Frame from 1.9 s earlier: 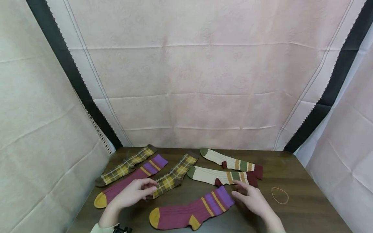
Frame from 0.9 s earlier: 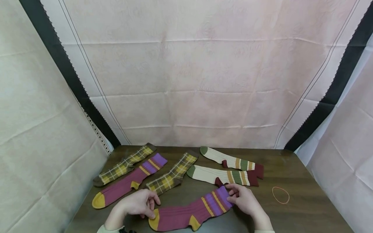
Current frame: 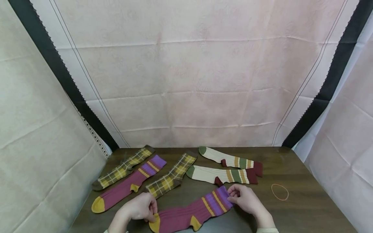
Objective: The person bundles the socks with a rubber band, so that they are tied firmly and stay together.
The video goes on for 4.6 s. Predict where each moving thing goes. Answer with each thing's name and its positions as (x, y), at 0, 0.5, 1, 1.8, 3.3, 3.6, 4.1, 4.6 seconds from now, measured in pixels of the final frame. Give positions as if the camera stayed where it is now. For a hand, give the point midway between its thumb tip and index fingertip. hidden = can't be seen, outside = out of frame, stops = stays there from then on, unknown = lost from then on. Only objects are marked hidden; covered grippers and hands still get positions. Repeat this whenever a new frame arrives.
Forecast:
maroon and purple sock with yellow toe: (191, 213) (196, 210) (204, 209) (205, 210) (203, 214) (203, 214) (192, 216) (192, 216)
left hand: (154, 217) (160, 205) (168, 201) (166, 204) (164, 205) (165, 202) (148, 192) (118, 188)
right hand: (226, 196) (231, 199) (241, 205) (243, 205) (243, 202) (243, 199) (219, 188) (187, 189)

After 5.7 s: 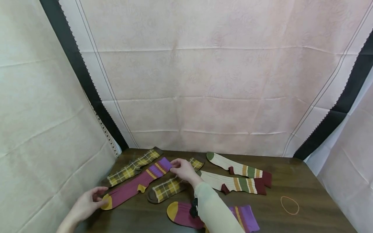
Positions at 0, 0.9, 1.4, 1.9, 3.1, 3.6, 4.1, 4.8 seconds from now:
left hand: (107, 195) (106, 199) (106, 201) (106, 201) (107, 200) (106, 200) (106, 197) (102, 179)

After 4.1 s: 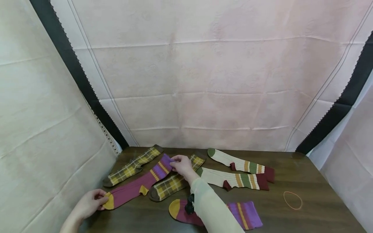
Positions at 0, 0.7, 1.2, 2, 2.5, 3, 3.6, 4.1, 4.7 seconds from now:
maroon and purple sock with yellow toe: (142, 183) (140, 178) (158, 183) (195, 198) (208, 205) (215, 212) (214, 213) stops
left hand: (107, 197) (102, 179) (120, 180) (154, 189) (167, 193) (174, 197) (174, 203) (172, 203) (171, 205)
right hand: (169, 161) (176, 162) (197, 172) (237, 190) (251, 202) (260, 207) (257, 213) stops

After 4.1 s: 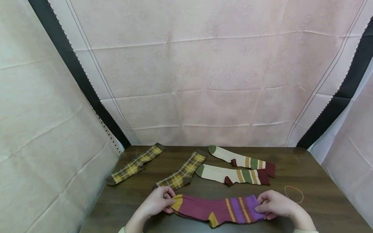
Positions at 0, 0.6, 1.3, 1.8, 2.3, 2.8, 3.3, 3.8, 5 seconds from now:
left hand: (175, 199) (173, 201) (172, 202) (172, 203) (169, 198) (165, 191) (158, 185) (150, 182) (155, 186)
right hand: (255, 208) (257, 209) (256, 205) (256, 205) (258, 199) (254, 189) (240, 179) (214, 164) (203, 153)

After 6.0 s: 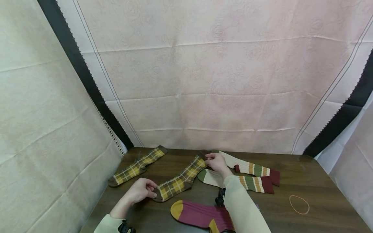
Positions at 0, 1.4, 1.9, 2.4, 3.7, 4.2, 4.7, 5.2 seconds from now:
yellow and brown plaid sock: (184, 179) (182, 180) (182, 179) (180, 176) (208, 204) (217, 215) stops
left hand: (155, 192) (154, 191) (153, 189) (150, 179) (170, 185) (181, 198) (181, 203) (179, 202)
right hand: (204, 159) (204, 159) (204, 158) (205, 155) (249, 194) (260, 207) (259, 213) (258, 217)

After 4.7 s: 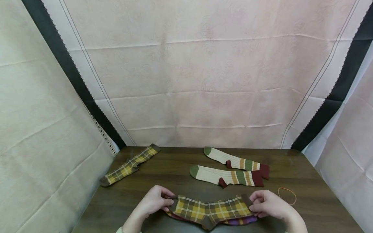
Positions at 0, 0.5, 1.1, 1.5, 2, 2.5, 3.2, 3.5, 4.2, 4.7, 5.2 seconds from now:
yellow and brown plaid sock: (132, 164) (132, 164) (132, 164) (132, 164) (132, 164) (132, 164) (132, 163) (139, 166) (155, 172) (153, 175) (152, 175)
left hand: (174, 200) (172, 199) (170, 200) (170, 198) (170, 195) (146, 167) (140, 165) (148, 171) (157, 176) (129, 168) (122, 172)
right hand: (249, 206) (248, 210) (246, 202) (243, 198) (242, 199) (226, 178) (198, 182) (193, 179) (185, 168) (185, 167) (183, 165)

